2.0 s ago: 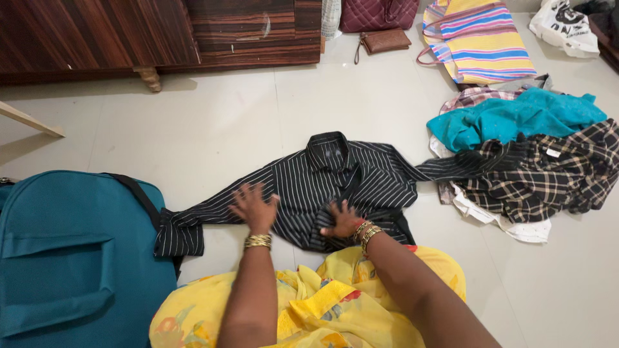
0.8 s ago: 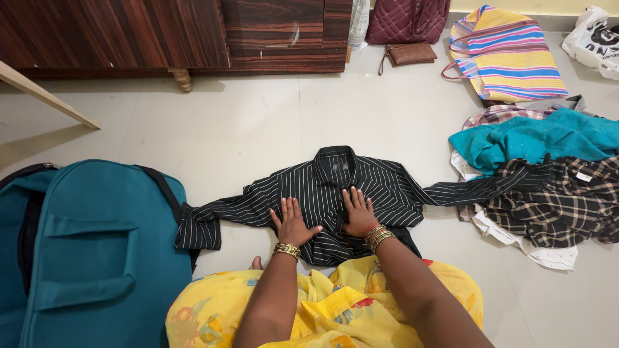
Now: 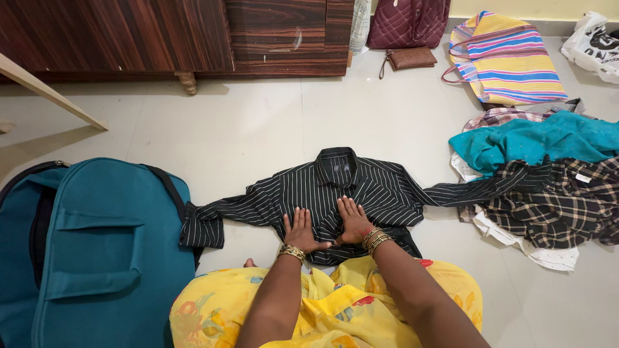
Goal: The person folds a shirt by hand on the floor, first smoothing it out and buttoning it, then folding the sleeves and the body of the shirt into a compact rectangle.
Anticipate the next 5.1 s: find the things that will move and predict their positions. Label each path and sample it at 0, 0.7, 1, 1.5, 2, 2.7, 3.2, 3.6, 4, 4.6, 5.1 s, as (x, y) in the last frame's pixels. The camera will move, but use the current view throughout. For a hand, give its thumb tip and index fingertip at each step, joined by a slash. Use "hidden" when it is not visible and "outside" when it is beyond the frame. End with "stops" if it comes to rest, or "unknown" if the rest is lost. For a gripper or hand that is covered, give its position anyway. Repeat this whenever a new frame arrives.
black pinstriped shirt: (334, 205) (335, 206) (336, 205) (339, 208) (335, 188) (374, 106) (324, 113) (296, 183) (299, 194) (303, 197) (292, 197)
teal duffel bag: (101, 251) (95, 256) (93, 257) (70, 298) (51, 311) stops
right hand: (336, 244)/(340, 198) (356, 201)/(368, 189) (345, 215)/(355, 201) (340, 188)/(348, 181) (357, 150)/(358, 136) outside unknown

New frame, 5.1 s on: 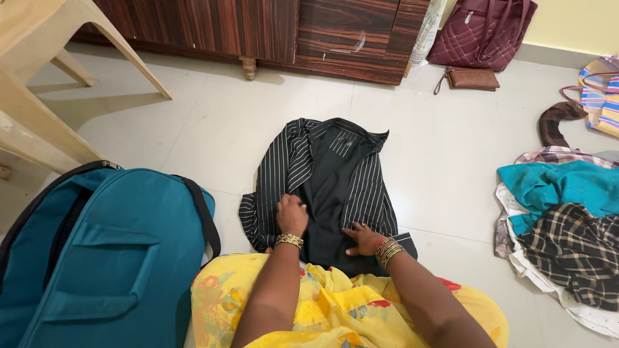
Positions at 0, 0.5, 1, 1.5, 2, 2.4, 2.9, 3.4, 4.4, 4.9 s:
black pinstriped shirt: (331, 195) (336, 193) (338, 191) (342, 196) (343, 203) stops
left hand: (307, 208)/(300, 205) (309, 215)/(298, 210) (302, 203)/(296, 203) (330, 228)/(331, 226) (332, 239)/(327, 223) (333, 230)/(330, 214) (333, 222)/(336, 210) (335, 218)/(336, 214) (333, 221)/(332, 220) (333, 203)/(332, 201)
right hand: (346, 251)/(343, 229) (367, 237)/(367, 223) (373, 217)/(373, 211) (361, 242)/(355, 233) (358, 264)/(357, 254) (363, 242)/(363, 231) (348, 221)/(349, 206) (343, 215)/(350, 208) (342, 214)/(351, 216) (344, 207)/(350, 204)

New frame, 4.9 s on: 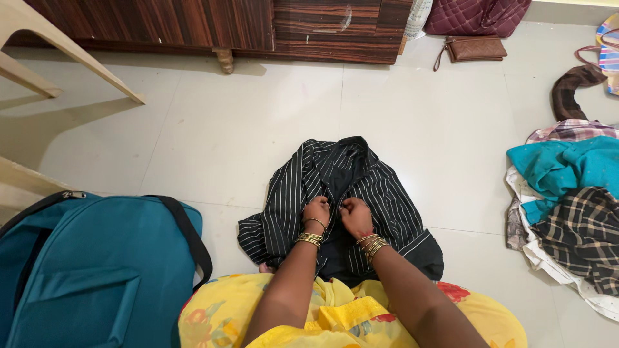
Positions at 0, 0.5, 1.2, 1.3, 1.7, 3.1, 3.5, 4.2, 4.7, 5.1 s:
black pinstriped shirt: (339, 205) (342, 205) (344, 215) (342, 214) (340, 218) stops
left hand: (328, 203)/(327, 200) (338, 203)/(338, 196) (338, 207)/(337, 207) (337, 213)/(337, 213) (341, 220)/(342, 216) (345, 223)/(346, 219) (345, 222)/(346, 218) (341, 222)/(337, 214) (339, 221)/(334, 211) (339, 220)/(329, 208)
right hand: (340, 209)/(346, 203) (344, 204)/(346, 200) (360, 199)/(361, 198) (363, 205)/(365, 204) (352, 223)/(353, 222) (355, 224)/(354, 221) (355, 225)/(353, 223) (340, 233)/(344, 229) stops

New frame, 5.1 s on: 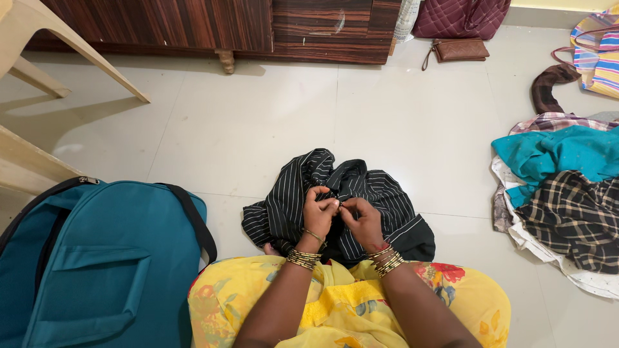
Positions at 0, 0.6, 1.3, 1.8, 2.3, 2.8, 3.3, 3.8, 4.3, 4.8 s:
left hand: (337, 201)/(327, 191) (343, 203)/(342, 200) (340, 202)/(332, 190) (357, 218)/(351, 208) (346, 209)/(342, 211) (346, 205)/(344, 203) stops
right hand: (342, 210)/(345, 205) (350, 200)/(350, 202) (344, 203)/(350, 194) (372, 188)/(375, 180) (347, 211)/(356, 196) (352, 205)/(360, 192) (356, 199)/(368, 185) (354, 200)/(367, 187) stops

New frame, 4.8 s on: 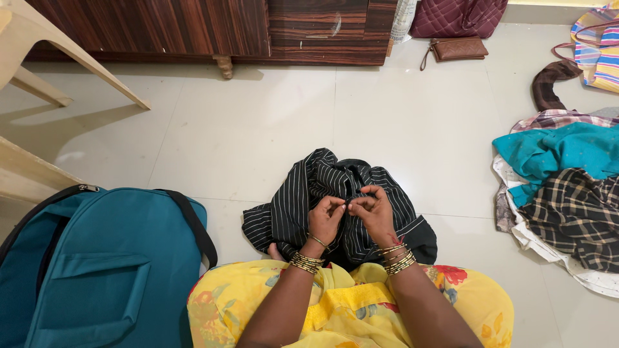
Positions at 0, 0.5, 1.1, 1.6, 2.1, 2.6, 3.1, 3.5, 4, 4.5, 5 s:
left hand: (344, 205)/(342, 202) (343, 205)/(338, 201) (338, 203)/(332, 193) (359, 219)/(351, 214) (331, 196)/(335, 205) (342, 206)/(341, 201) (343, 206)/(343, 200) (344, 206)/(344, 200) (343, 206)/(343, 199) (339, 203)/(335, 195) (338, 203)/(329, 191)
right hand: (353, 205)/(362, 190) (344, 210)/(355, 194) (348, 204)/(352, 194) (374, 188)/(380, 179) (337, 219)/(347, 193) (350, 207)/(361, 187) (351, 206)/(363, 186) (351, 206)/(362, 187) (354, 204)/(363, 187) (342, 211)/(349, 194) (342, 212)/(349, 195)

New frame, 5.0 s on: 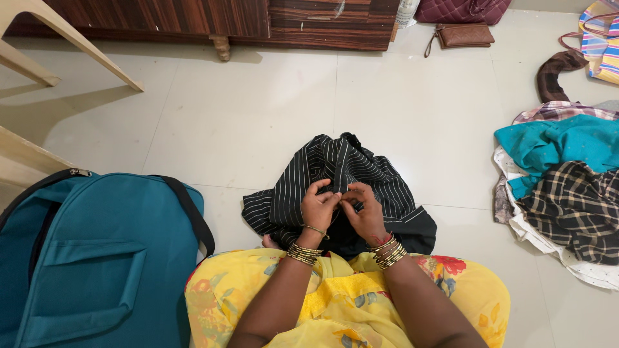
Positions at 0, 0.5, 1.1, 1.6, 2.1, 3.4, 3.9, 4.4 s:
left hand: (339, 193)/(330, 181) (337, 195)/(326, 181) (338, 193)/(323, 184) (339, 193)/(327, 183) (360, 213)/(348, 203) (344, 200)/(343, 193) stops
right hand: (343, 202)/(351, 185) (343, 204)/(349, 187) (343, 205)/(349, 187) (347, 201)/(351, 185) (363, 190)/(373, 174) (357, 196)/(363, 177) (359, 193)/(368, 174) (353, 199)/(362, 175)

